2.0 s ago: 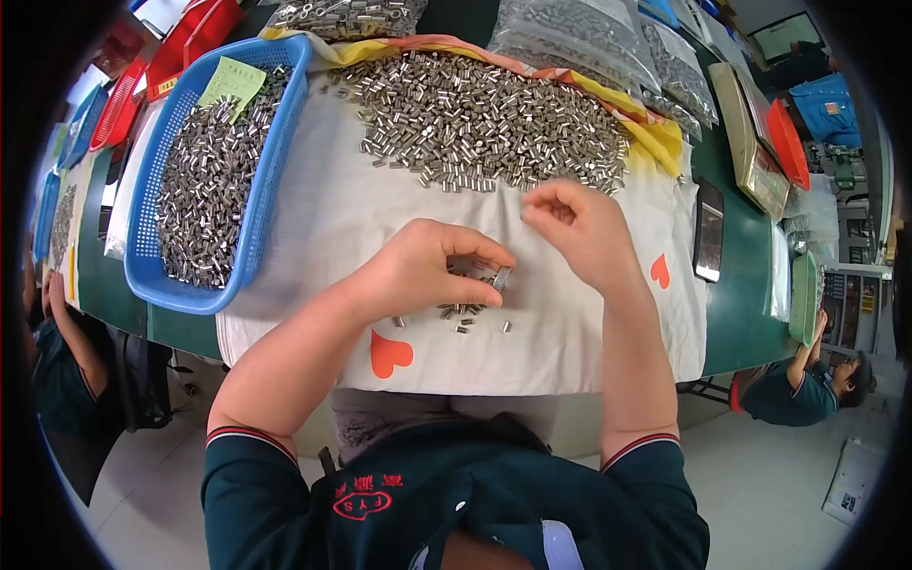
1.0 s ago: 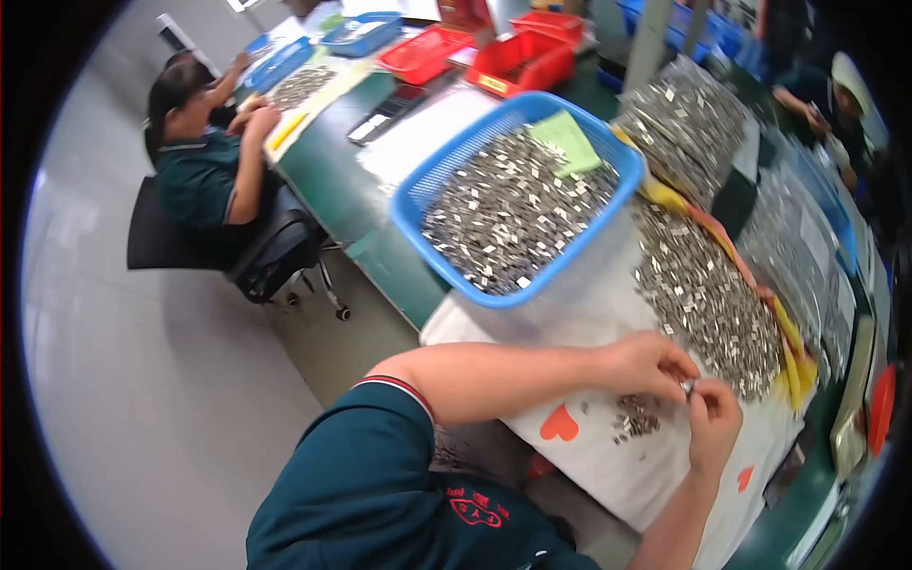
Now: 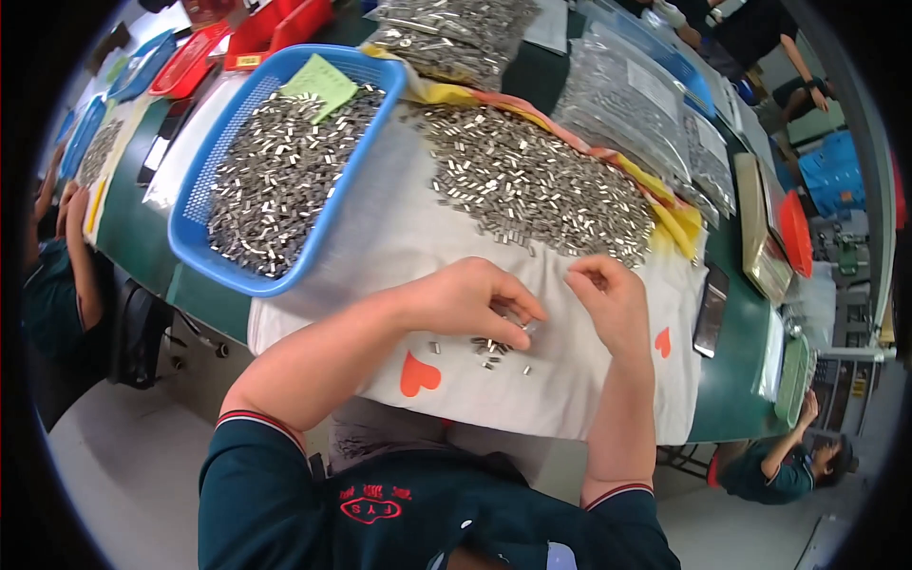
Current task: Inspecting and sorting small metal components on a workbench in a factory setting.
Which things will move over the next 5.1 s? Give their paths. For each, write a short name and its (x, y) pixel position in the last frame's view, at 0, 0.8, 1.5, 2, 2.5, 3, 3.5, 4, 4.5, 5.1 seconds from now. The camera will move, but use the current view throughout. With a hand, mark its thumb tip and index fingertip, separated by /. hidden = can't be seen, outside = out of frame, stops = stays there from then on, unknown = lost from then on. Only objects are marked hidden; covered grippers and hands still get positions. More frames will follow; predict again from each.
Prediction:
silver metal ring gauge: (530, 326) (534, 275) (535, 296) (537, 351) (537, 285) (537, 292) (538, 319) (536, 286) (536, 299) (537, 327)
left hand: (524, 348)/(539, 320) (527, 291)/(537, 262) (528, 309)/(540, 283) (526, 367)/(542, 339) (531, 302)/(542, 274) (532, 308)/(541, 282) (529, 337)/(543, 309) (531, 300)/(540, 273) (530, 314)/(540, 288) (529, 347)/(541, 318)
right hand: (568, 283)/(572, 275) (553, 286)/(554, 275) (551, 308)/(555, 296) (557, 249)/(558, 246) (555, 296)/(556, 286) (553, 305)/(557, 295) (553, 248)/(556, 243) (556, 299)/(557, 291) (550, 311)/(553, 300) (553, 265)/(554, 266)

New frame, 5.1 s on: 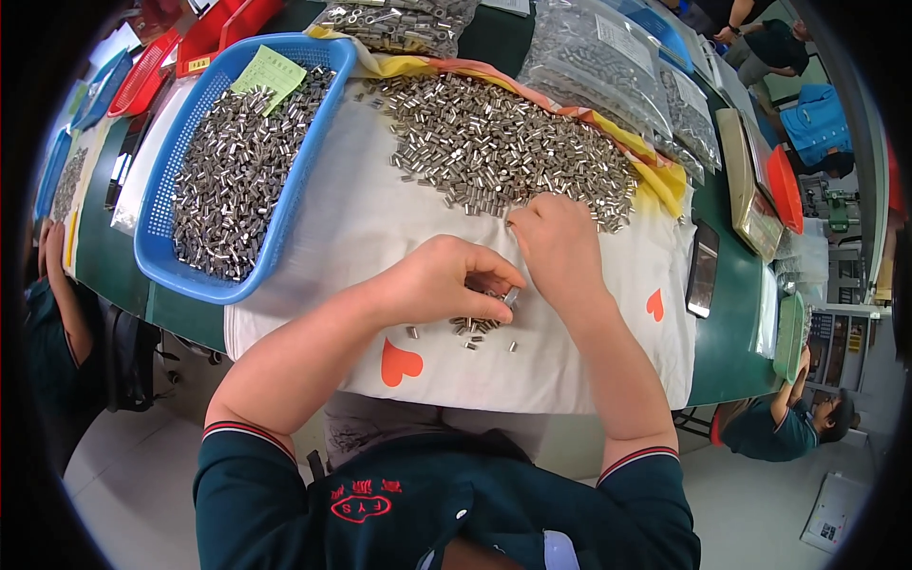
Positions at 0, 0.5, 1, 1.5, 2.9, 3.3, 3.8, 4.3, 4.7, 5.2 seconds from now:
silver metal ring gauge: (512, 296) (506, 257) (501, 255) (510, 301) (507, 262) (510, 289) (508, 254) (525, 256) (535, 268) (527, 289)
left hand: (505, 318)/(515, 286) (502, 273)/(509, 245) (500, 271)/(508, 244) (497, 320)/(512, 291) (504, 276)/(514, 248) (502, 314)/(511, 281) (504, 268)/(509, 239) (518, 274)/(519, 241) (521, 289)/(528, 256) (517, 310)/(526, 275)
right hand: (523, 228)/(524, 230) (524, 270)/(528, 265) (518, 273)/(521, 266) (574, 238)/(574, 231) (519, 278)/(530, 266) (537, 222)/(534, 216) (527, 268)/(527, 259) (539, 268)/(540, 262) (551, 262)/(555, 250) (574, 237)/(574, 231)

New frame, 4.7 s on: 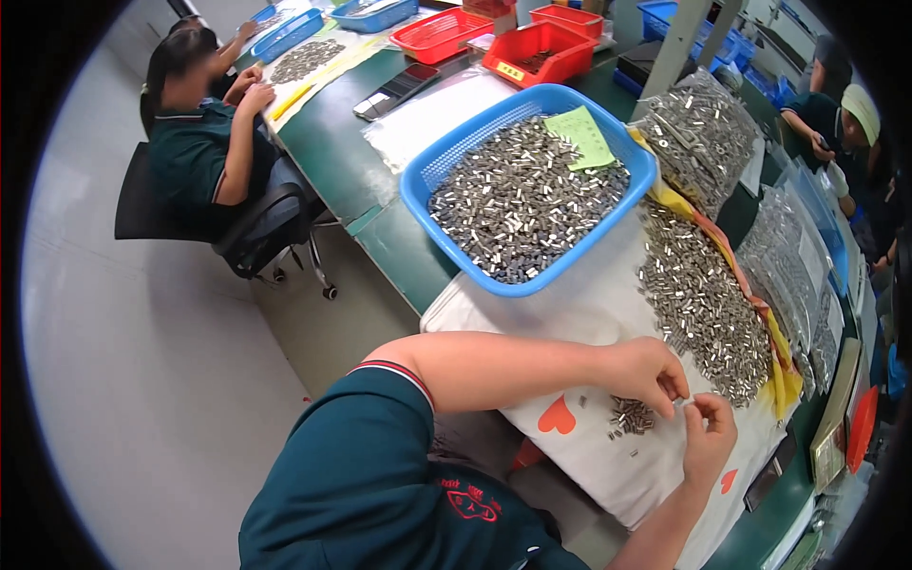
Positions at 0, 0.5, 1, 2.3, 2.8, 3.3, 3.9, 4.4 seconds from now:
silver metal ring gauge: (680, 406) (669, 418) (661, 416) (652, 420) (659, 416) (669, 388) (651, 425) (674, 385)
left hand: (664, 416)/(679, 395) (657, 429)/(672, 408) (647, 426)/(666, 411) (643, 428)/(659, 409) (648, 426)/(663, 410) (660, 399)/(672, 381) (641, 433)/(658, 414) (667, 398)/(677, 380)
right hand: (687, 409)/(695, 401) (709, 399)/(710, 394) (703, 375)/(704, 376) (690, 390)/(697, 379) (697, 371)/(702, 364) (672, 401)/(678, 393) (693, 372)/(697, 371) (679, 399)/(683, 394)

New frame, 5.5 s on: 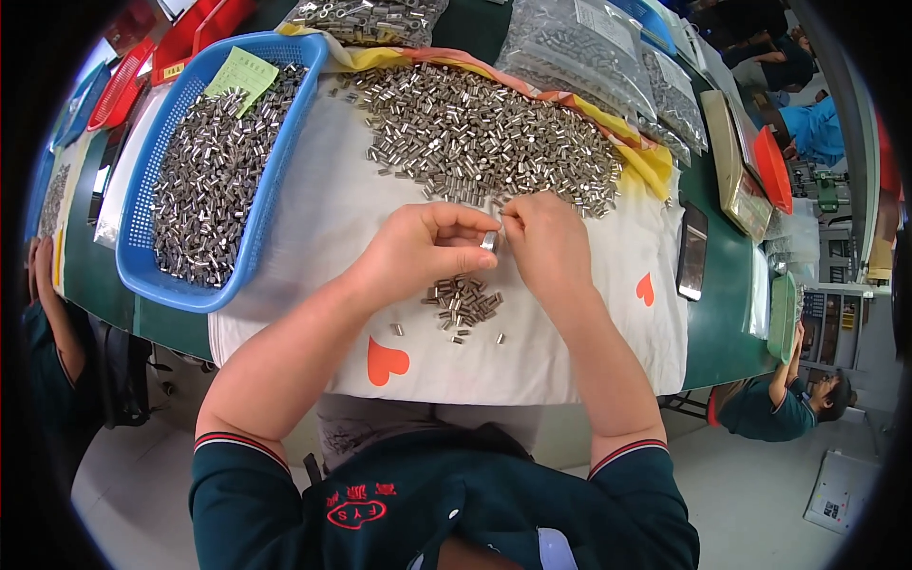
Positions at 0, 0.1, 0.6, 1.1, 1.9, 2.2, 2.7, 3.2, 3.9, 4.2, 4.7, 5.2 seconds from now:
silver metal ring gauge: (490, 241) (492, 241) (491, 245) (486, 253) (496, 304) (489, 254) (485, 226) (454, 230) (496, 285) (497, 262) (492, 241) (496, 250)
left hand: (488, 262)/(495, 234) (488, 259)/(497, 230) (487, 267)/(496, 235) (484, 268)/(493, 239) (484, 322)/(497, 292) (487, 273)/(495, 249) (480, 235)/(490, 208) (446, 247)/(461, 210) (487, 305)/(501, 273) (491, 283)/(503, 255) (488, 258)/(495, 225) (494, 267)/(500, 237)
right hand: (513, 215)/(517, 211) (513, 220)/(516, 216) (515, 261)/(513, 250) (504, 267)/(509, 256) (516, 218)/(513, 209) (514, 221)/(509, 213) (513, 239)/(512, 230) (485, 248)/(490, 243) (510, 211)/(509, 203) (511, 219)/(511, 213) (508, 252)/(509, 242) (510, 264)/(513, 249)

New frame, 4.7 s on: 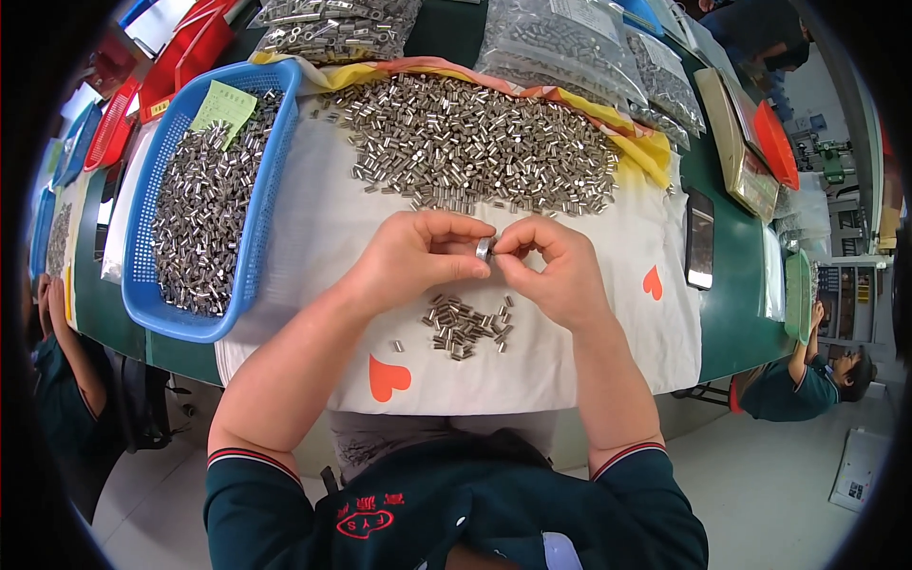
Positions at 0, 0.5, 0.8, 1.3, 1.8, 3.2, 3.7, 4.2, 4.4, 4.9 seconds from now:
silver metal ring gauge: (484, 249) (489, 259) (497, 293) (484, 244) (484, 247) (492, 260) (489, 254) (499, 283) (497, 284) (487, 244)
left hand: (481, 267)/(487, 233) (488, 276)/(493, 244) (487, 314)/(496, 280) (481, 261)/(486, 230) (483, 266)/(484, 233) (488, 280)/(496, 250) (487, 274)/(494, 242) (493, 303)/(500, 268) (490, 307)/(499, 273) (485, 262)/(491, 231)
right hand: (502, 260)/(502, 249) (504, 271)/(506, 256) (505, 213)/(509, 206) (506, 252)/(505, 244) (503, 259)/(503, 250) (526, 246)/(523, 233) (505, 267)/(506, 258) (526, 248)/(529, 236) (517, 210)/(524, 209) (505, 259)/(504, 249)

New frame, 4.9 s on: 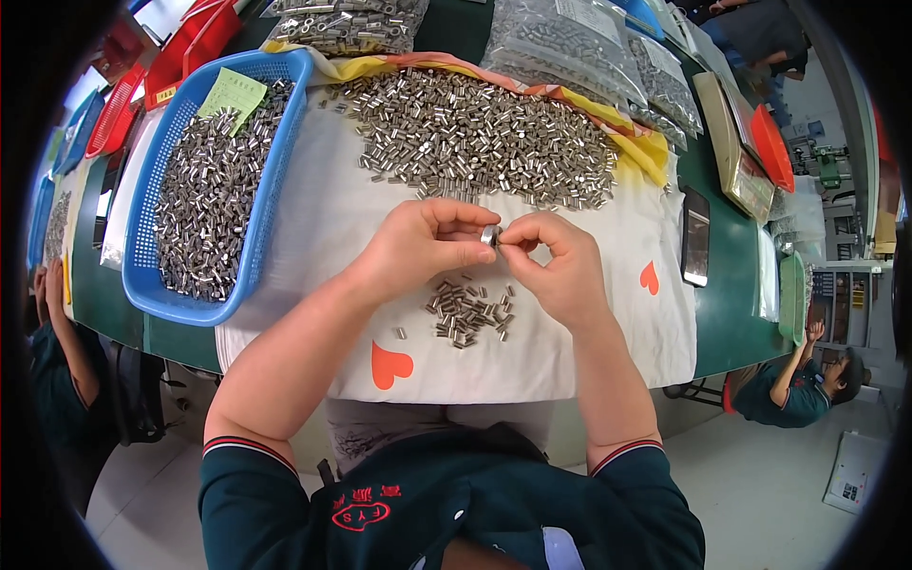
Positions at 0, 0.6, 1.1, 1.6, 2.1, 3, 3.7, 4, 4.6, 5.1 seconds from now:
silver metal ring gauge: (490, 235) (500, 266) (513, 266) (510, 236) (496, 248) (492, 239) (501, 272) (503, 272) (490, 239) (494, 258)
left hand: (489, 252)/(494, 223) (495, 286)/(503, 255) (508, 287)/(515, 254) (502, 257)/(506, 224) (492, 265)/(496, 235) (488, 258)/(496, 225) (497, 293)/(503, 260) (496, 294)/(503, 260) (488, 258)/(493, 226) (495, 277)/(499, 246)
right hand: (508, 250)/(507, 240) (521, 258)/(519, 243) (532, 201)/(532, 196) (519, 249)/(522, 241) (513, 259)/(513, 247) (516, 249)/(515, 240) (525, 236)/(529, 226) (509, 199)/(524, 202) (509, 251)/(510, 241) (519, 263)/(517, 245)

